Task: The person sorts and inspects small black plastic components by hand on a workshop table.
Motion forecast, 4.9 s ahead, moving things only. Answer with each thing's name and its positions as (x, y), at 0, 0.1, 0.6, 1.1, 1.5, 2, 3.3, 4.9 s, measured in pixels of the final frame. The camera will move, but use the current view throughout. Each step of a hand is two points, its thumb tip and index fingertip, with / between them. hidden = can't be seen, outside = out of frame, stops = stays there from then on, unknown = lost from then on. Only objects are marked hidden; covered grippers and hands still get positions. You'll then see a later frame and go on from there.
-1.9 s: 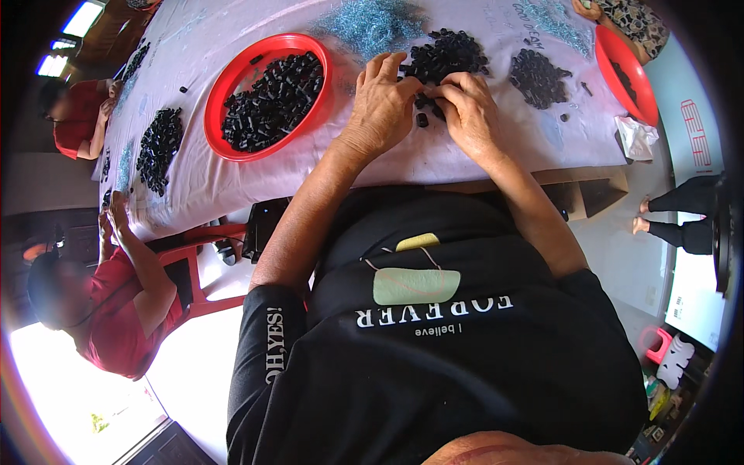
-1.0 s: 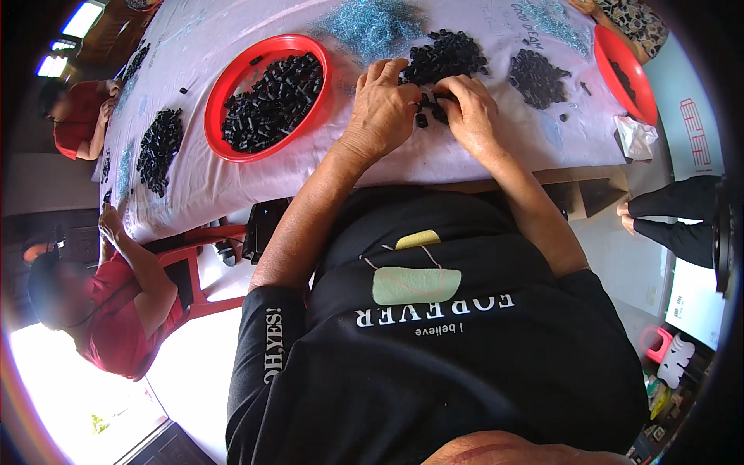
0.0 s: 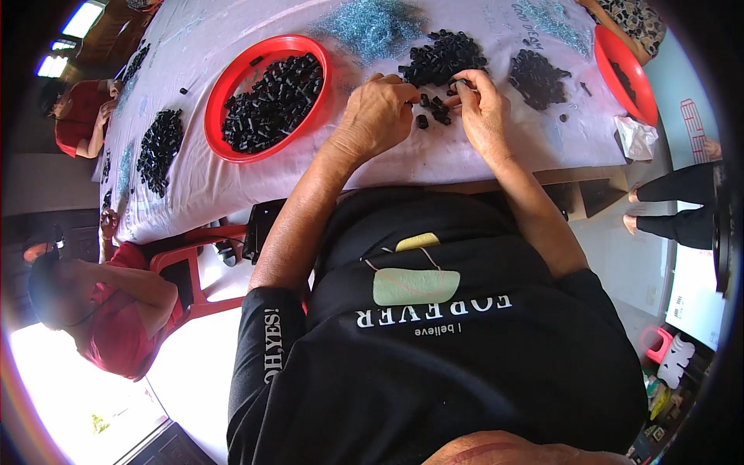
small black plastic cap: (455, 86) (454, 86) (456, 85) (457, 84) (459, 80) (461, 80) (467, 79) (439, 84)
left hand: (402, 106)/(412, 97) (402, 106)/(411, 101) (408, 120)/(417, 114) (404, 109)/(414, 101) (411, 118)/(423, 113) (409, 111)/(420, 102) (412, 105)/(417, 97) (419, 90)/(420, 80)

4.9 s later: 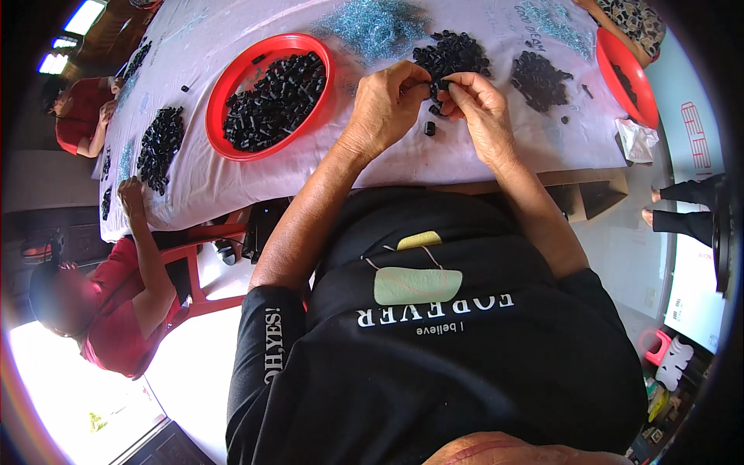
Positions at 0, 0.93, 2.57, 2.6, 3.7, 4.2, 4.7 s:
small black plastic cap: (442, 85) hidden (462, 76) (462, 76) (464, 76) (461, 76) (441, 87)

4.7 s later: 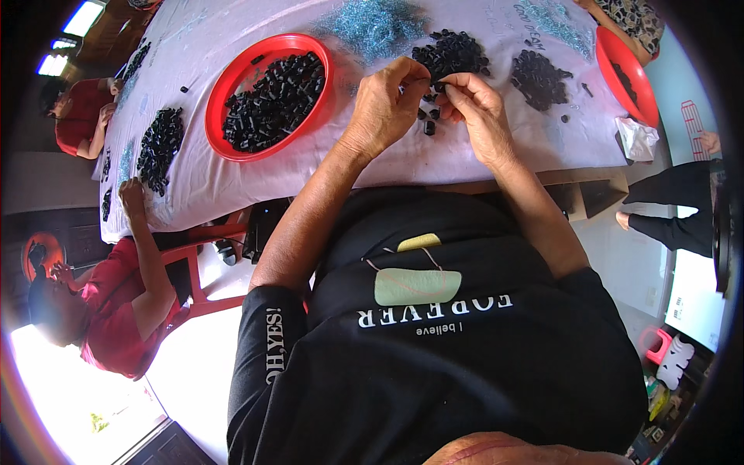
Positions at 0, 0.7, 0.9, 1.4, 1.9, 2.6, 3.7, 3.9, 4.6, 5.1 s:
left hand: (423, 85)/(423, 77) (419, 85)/(420, 76) (420, 87)/(421, 76) (419, 88)/(422, 78) (414, 85)/(414, 74) (392, 72)/(393, 62) (394, 98)/(396, 96) (377, 96)/(378, 92) (363, 104)/(368, 100) (387, 95)/(392, 84)

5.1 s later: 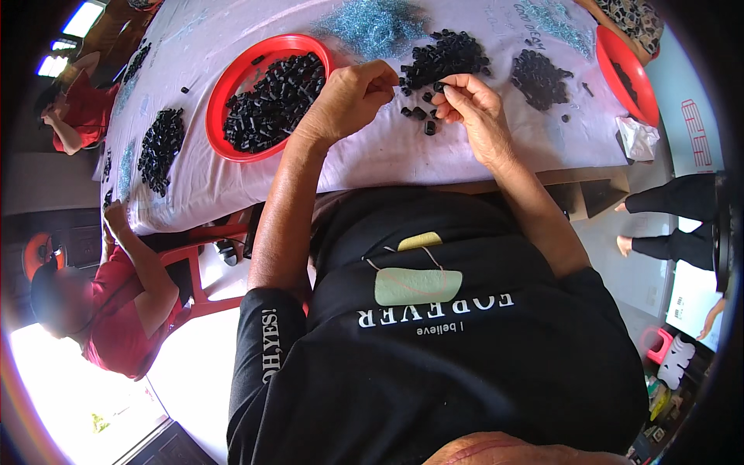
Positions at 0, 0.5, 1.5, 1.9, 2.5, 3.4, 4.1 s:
small black plastic cap: (438, 86) (431, 92) (430, 95) (432, 89) (450, 77) (439, 86) (429, 91)
left hand: (386, 96)/(391, 84) (405, 88)/(407, 80) (421, 87)/(416, 82) (414, 85)/(417, 84) (398, 104)/(401, 97) (412, 98)/(412, 85) (415, 90)/(419, 79)
right hand: (446, 88)/(439, 84) (439, 93)/(432, 88) (436, 96)/(429, 91) (441, 92)/(433, 86) (461, 80)/(453, 73) (448, 88)/(439, 81) (438, 94)/(431, 88)

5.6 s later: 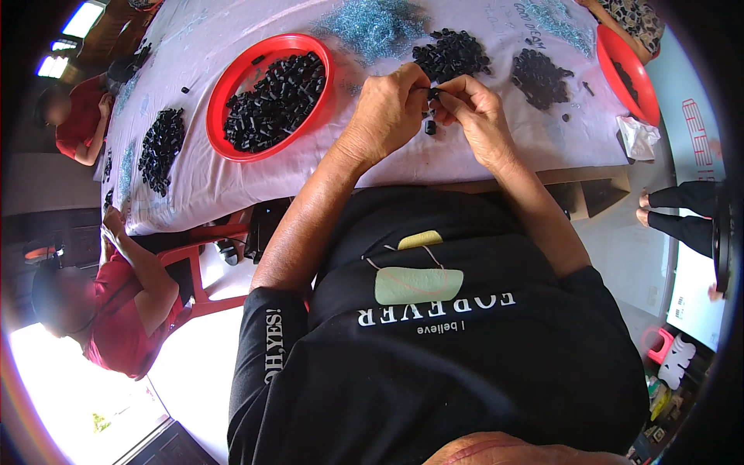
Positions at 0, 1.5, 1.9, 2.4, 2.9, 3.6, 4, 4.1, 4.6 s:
small black plastic cap: (434, 93) hidden (437, 92) (439, 95) (441, 91) (442, 93) (447, 90) (448, 92) (452, 96)
left hand: (417, 89)/(421, 84) (432, 109)/(425, 93) (433, 102)/(432, 82) (436, 102)/(437, 82) (430, 93)/(434, 76) (426, 90)/(427, 83) (431, 92)/(429, 96) (433, 94)/(429, 102) (443, 102)/(439, 120)
right hand: (439, 95)/(436, 93) (438, 100)/(437, 96) (445, 94)/(441, 93) (447, 95)/(445, 94) (449, 92)/(449, 92) (447, 87)/(446, 91) (450, 87)/(449, 89) (450, 87)/(449, 89) (461, 85)/(454, 88)

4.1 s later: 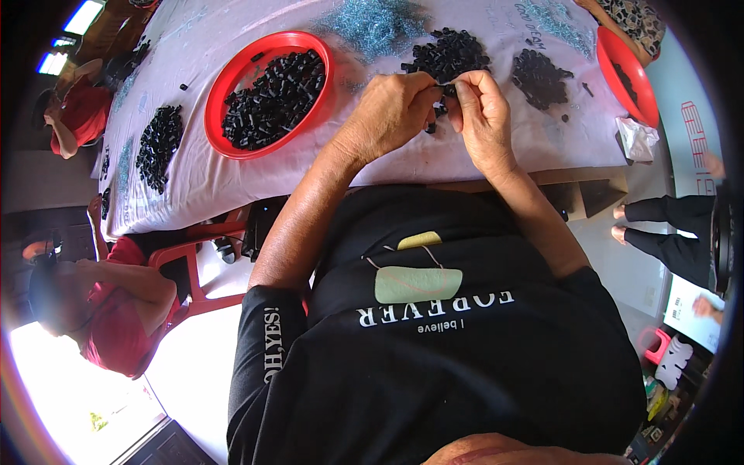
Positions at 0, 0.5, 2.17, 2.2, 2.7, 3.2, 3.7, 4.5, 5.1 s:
left hand: (434, 92)/(430, 101) (443, 101)/(439, 119) (425, 96)/(418, 101) (425, 95)/(418, 101) (426, 106)/(419, 100) (439, 103)/(418, 97) (435, 102)/(426, 86) (289, 70)/(280, 57) (361, 98)/(366, 97)
right hand: (451, 86)/(450, 88) (462, 84)/(455, 87) (445, 93)/(439, 89) (445, 94)/(439, 90) (443, 96)/(443, 92) (448, 94)/(441, 89) (445, 93)/(446, 93) (437, 96)/(438, 92) (422, 118)/(423, 108)

